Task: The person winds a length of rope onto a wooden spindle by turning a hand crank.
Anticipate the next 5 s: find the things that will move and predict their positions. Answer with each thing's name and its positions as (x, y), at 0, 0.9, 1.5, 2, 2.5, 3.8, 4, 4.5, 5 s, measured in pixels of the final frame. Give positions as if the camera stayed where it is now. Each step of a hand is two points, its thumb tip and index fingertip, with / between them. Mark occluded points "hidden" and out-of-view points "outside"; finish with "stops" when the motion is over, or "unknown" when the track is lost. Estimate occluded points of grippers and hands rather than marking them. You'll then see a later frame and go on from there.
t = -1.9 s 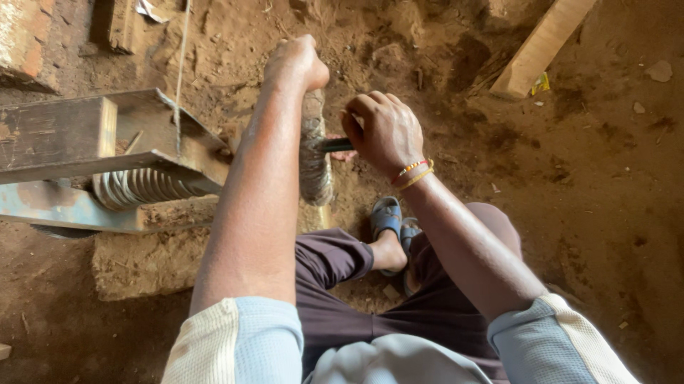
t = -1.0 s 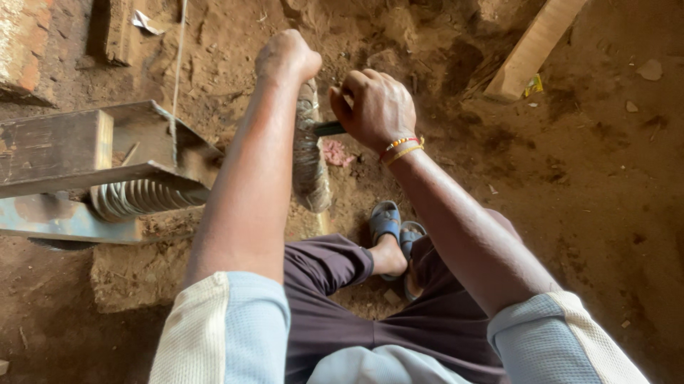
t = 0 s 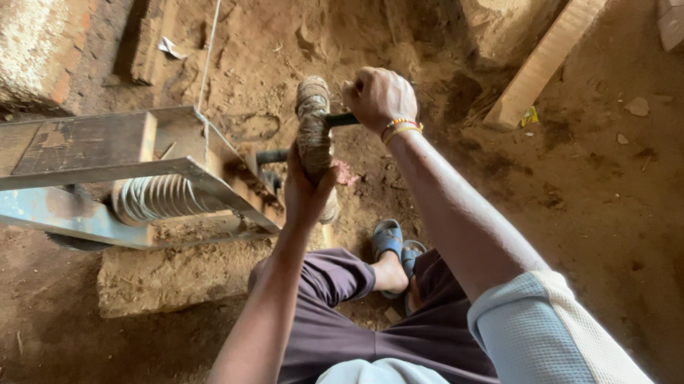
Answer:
left hand: (335, 166)/(297, 134) (337, 172)/(296, 145) (340, 166)/(291, 137) (344, 149)/(309, 112) (344, 146)/(323, 102) (326, 118)/(325, 90) (322, 117)/(322, 90) (325, 109)/(324, 88) (322, 103)/(319, 90)
right hand: (345, 86)/(360, 95) (343, 57)/(358, 68) (341, 48)/(356, 59) (341, 46)/(354, 57) (340, 48)/(353, 57) (347, 201)/(335, 171) (328, 223)/(324, 185) (319, 213)/(321, 189) (313, 209)/(336, 200)

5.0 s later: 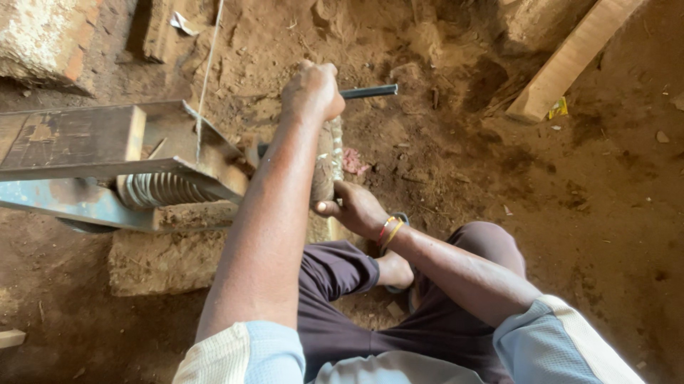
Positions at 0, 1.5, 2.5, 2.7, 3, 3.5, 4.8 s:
left hand: (329, 99)/(327, 85) (331, 73)/(327, 67) (315, 132)/(299, 68) (316, 127)/(303, 63) (319, 118)/(308, 59) (327, 107)/(315, 71) (322, 153)/(314, 105)
right hand: (315, 209)/(340, 200) (316, 204)/(316, 185) (304, 168)/(309, 176) (318, 153)/(316, 158) (352, 149)/(364, 142) (351, 172)/(365, 164) (341, 193)/(361, 194)

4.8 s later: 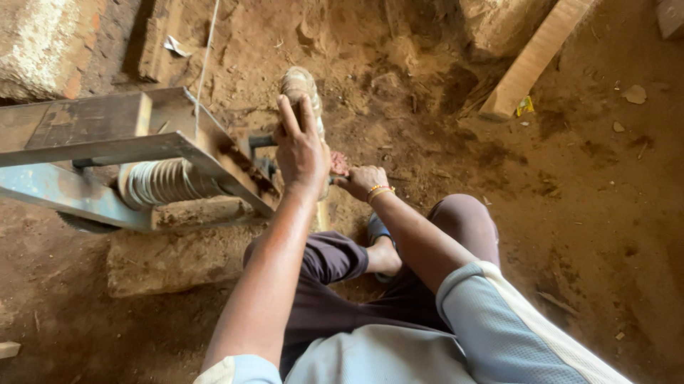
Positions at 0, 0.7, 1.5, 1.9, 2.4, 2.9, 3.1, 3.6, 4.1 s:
left hand: (311, 139)/(301, 93) (307, 145)/(303, 95) (305, 101)/(299, 67) (305, 99)/(301, 65) (305, 91)/(306, 61) (312, 89)/(307, 85) (315, 86)/(306, 85) (309, 82)/(296, 68) (327, 136)/(278, 106)
right hand: (332, 183)/(351, 184) (337, 196)/(356, 195) (343, 190)/(353, 185) (347, 176)/(349, 169) (357, 144)/(360, 138) (363, 119)/(365, 114) (362, 114)/(364, 111) (352, 94)/(354, 95) (357, 61)/(358, 69)

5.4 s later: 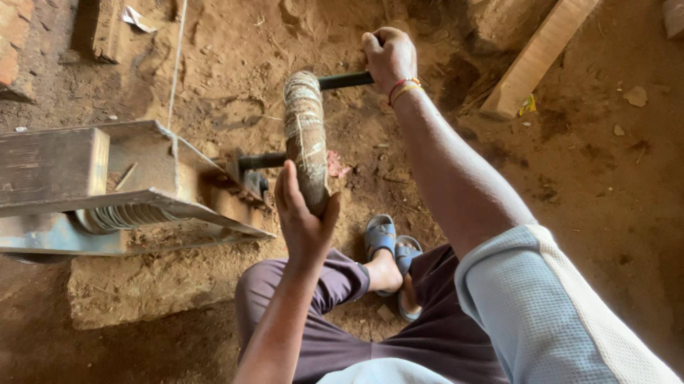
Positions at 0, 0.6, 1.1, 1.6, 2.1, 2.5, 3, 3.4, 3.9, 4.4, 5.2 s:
left hand: (336, 193)/(286, 165) (332, 166)/(303, 127) (331, 138)/(317, 96) (322, 119)/(310, 83) (320, 100)/(315, 78) (324, 97)/(323, 95) (312, 117)/(298, 75) (317, 156)/(315, 110) (313, 128)/(318, 100) (313, 131)/(313, 94) (308, 162)/(305, 118)
right hand: (366, 35)/(368, 47) (361, 44)/(363, 56) (343, 70)/(355, 80) (331, 112)/(342, 103) (332, 130)/(344, 122) (334, 143)/(346, 135) (334, 149)/(344, 137) (333, 158)/(344, 141) (331, 177)/(348, 163) (336, 193)/(348, 180) (335, 209)/(349, 196)

